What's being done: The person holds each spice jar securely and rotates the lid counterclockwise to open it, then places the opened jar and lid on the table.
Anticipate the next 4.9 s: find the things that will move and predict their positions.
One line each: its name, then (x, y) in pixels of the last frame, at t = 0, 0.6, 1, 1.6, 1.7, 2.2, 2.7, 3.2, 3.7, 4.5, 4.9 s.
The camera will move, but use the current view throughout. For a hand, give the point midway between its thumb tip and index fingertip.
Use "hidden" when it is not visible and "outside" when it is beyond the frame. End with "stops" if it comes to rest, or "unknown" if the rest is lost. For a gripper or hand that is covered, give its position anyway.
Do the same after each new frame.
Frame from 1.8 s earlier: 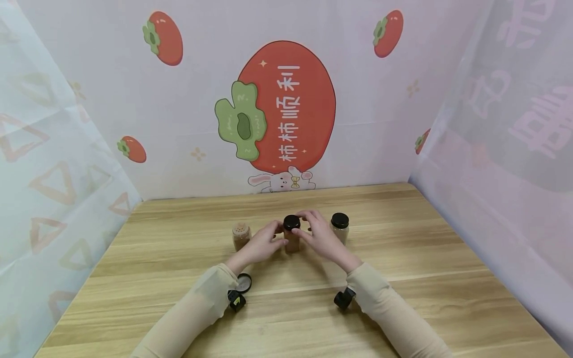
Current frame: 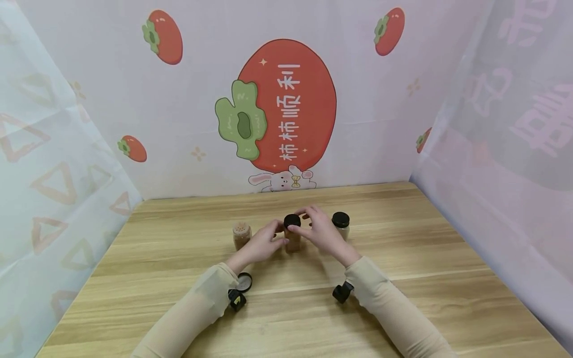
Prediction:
black spice jar lid: (292, 221) (292, 220) (292, 219) (295, 217) (296, 217) (298, 216) (300, 218) (303, 220) (303, 224) (305, 231) (305, 234)
right hand: (292, 222) (292, 222) (292, 221) (295, 219) (296, 218) (297, 214) (299, 217) (302, 220) (304, 222) (304, 230) (305, 234)

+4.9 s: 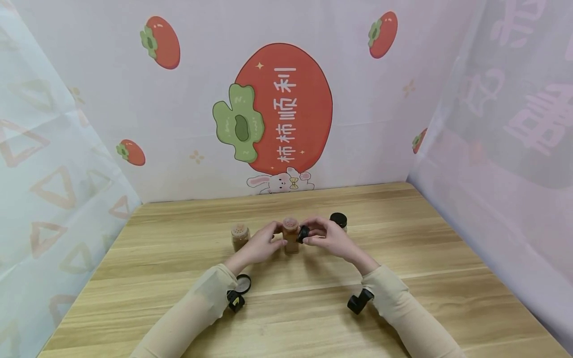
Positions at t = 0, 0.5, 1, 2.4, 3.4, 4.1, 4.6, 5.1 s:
black spice jar lid: (303, 235) (302, 240) (300, 245) (297, 260) (296, 267) (296, 275) stops
right hand: (302, 234) (300, 240) (299, 245) (296, 262) (296, 271) (295, 279) stops

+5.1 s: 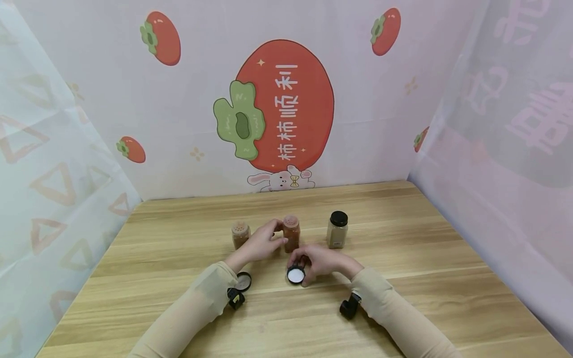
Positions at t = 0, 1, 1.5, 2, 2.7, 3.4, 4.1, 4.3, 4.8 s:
right hand: (296, 279) (299, 276) (306, 270) (314, 265) (328, 261) (347, 255) (355, 238) (353, 233) (346, 223)

